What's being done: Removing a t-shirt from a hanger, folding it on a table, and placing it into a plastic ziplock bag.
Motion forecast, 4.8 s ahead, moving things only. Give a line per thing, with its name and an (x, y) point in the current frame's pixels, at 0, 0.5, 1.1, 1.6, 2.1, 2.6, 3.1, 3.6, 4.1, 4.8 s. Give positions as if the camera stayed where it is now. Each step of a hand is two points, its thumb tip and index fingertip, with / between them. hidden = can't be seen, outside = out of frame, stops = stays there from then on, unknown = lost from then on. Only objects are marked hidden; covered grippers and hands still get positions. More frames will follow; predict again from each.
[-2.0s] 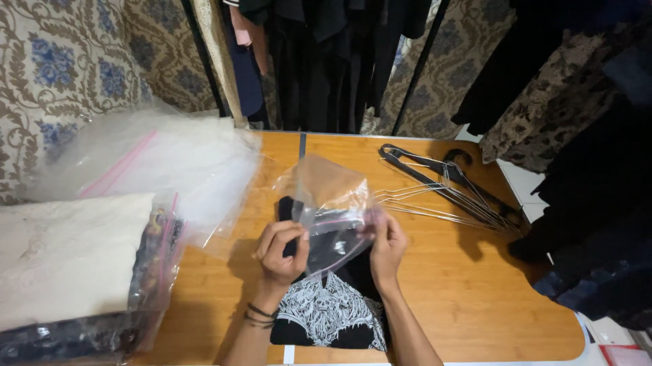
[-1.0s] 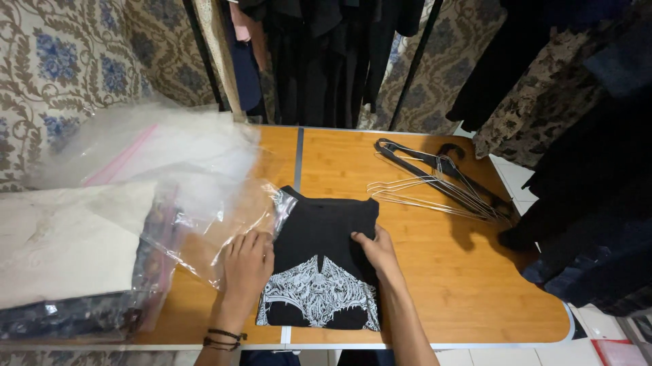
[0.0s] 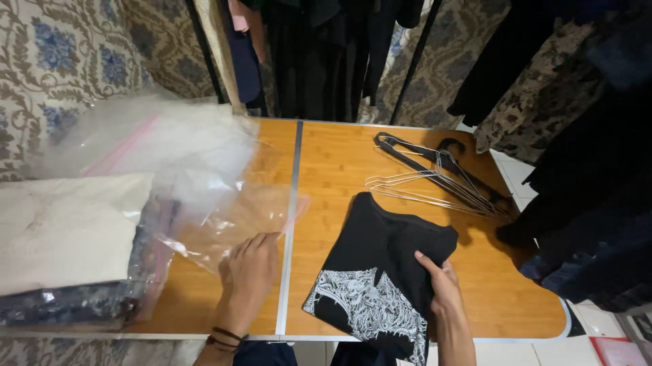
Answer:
clear ziplock bag with pink seal: (232, 222) (275, 211) (275, 212) (275, 212) (275, 212) (275, 212) (275, 212) (275, 212) (280, 215) (307, 228)
black t-shirt with white print: (384, 274) (389, 275) (401, 269) (385, 297) (390, 295) (416, 252) (408, 237) (445, 258) (361, 298) (339, 290)
left hand: (271, 247)/(273, 233) (319, 255)/(315, 236) (356, 214)/(371, 211) (345, 260)/(348, 234) (377, 260)/(362, 213) (349, 281)/(344, 271) (351, 299)/(329, 262) (321, 276)/(306, 247) (306, 271)/(300, 275) (361, 294)/(361, 276)
right hand: (418, 254)/(420, 242) (430, 259)/(430, 243) (440, 270)/(431, 246) (409, 285)/(401, 289) (409, 298)/(404, 271) (462, 242)/(461, 220) (455, 225)/(462, 217) (504, 248)/(494, 245) (392, 270)/(380, 260) (348, 292)/(349, 279)

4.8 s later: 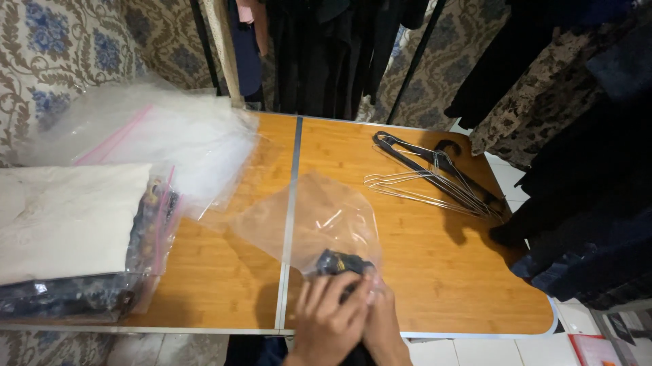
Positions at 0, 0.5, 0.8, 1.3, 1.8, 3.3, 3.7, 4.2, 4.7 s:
clear ziplock bag with pink seal: (316, 226) (313, 239) (329, 230) (315, 239) (316, 241) (371, 232) (397, 261) (398, 224) (360, 246)
black t-shirt with white print: (344, 290) (346, 303) (356, 310) (360, 304) (361, 303) (370, 282) (384, 265) (385, 218) (352, 249)
left hand: (366, 294)/(367, 277) (372, 348)/(359, 326) (337, 270)/(323, 243) (327, 279)/(337, 268) (336, 291)/(351, 283) (353, 284)/(332, 253) (364, 321)/(363, 291) (348, 327)/(357, 306) (349, 307)/(358, 304)
right hand: (348, 291)/(350, 278) (354, 302)/(359, 284) (366, 283)/(365, 273) (373, 263)/(367, 256) (366, 264)/(362, 259) (396, 257)/(390, 248) (409, 249)/(406, 241) (413, 174)/(414, 168) (334, 201)/(350, 182)

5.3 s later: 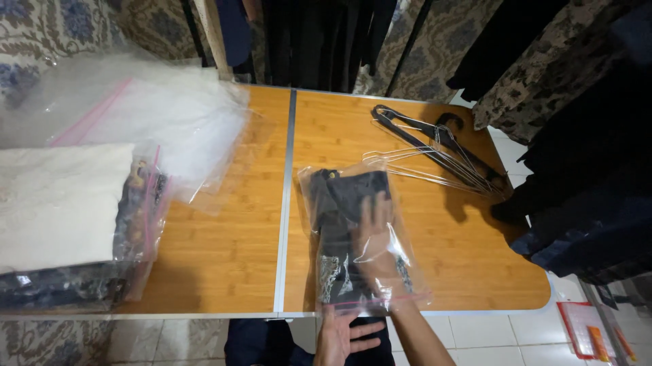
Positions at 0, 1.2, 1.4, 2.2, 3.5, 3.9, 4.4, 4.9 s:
clear ziplock bag with pink seal: (360, 239) (362, 233) (366, 232) (360, 235) (357, 233) (355, 235) (356, 230) (357, 224)
black t-shirt with white print: (354, 239) (359, 222) (364, 220) (358, 225) (354, 224) (353, 234) (355, 229) (355, 223)
left hand: (327, 301)/(358, 296) (351, 326)/(347, 303) (317, 267)/(310, 253) (331, 210)/(306, 184) (292, 170)/(288, 163) (290, 172)/(285, 162) (305, 176)/(290, 156) (305, 176)/(294, 158)
right hand: (351, 230)/(366, 197) (318, 222)/(319, 186) (317, 205)/(321, 184) (310, 213)/(312, 175) (306, 215)/(310, 183) (318, 266)/(311, 239) (339, 257)/(351, 221) (351, 244)/(388, 209)

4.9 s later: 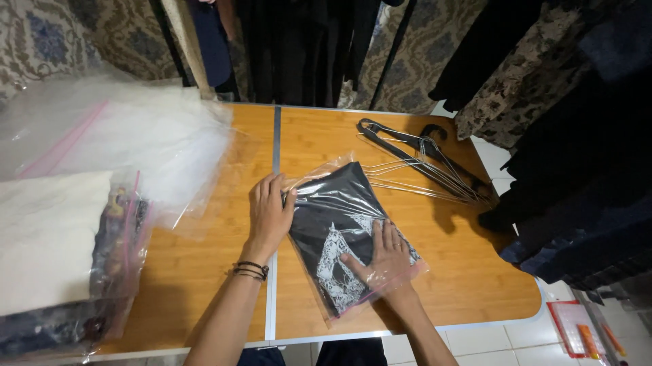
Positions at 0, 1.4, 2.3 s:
clear ziplock bag with pink seal: (347, 237) (329, 220) (331, 223)
black t-shirt with white print: (345, 236) (326, 213) (328, 216)
left hand: (294, 191)/(281, 173) (335, 318)/(332, 287) (318, 314)/(316, 293)
right hand: (343, 258)/(379, 220) (335, 266)/(361, 221) (339, 302)/(344, 271)

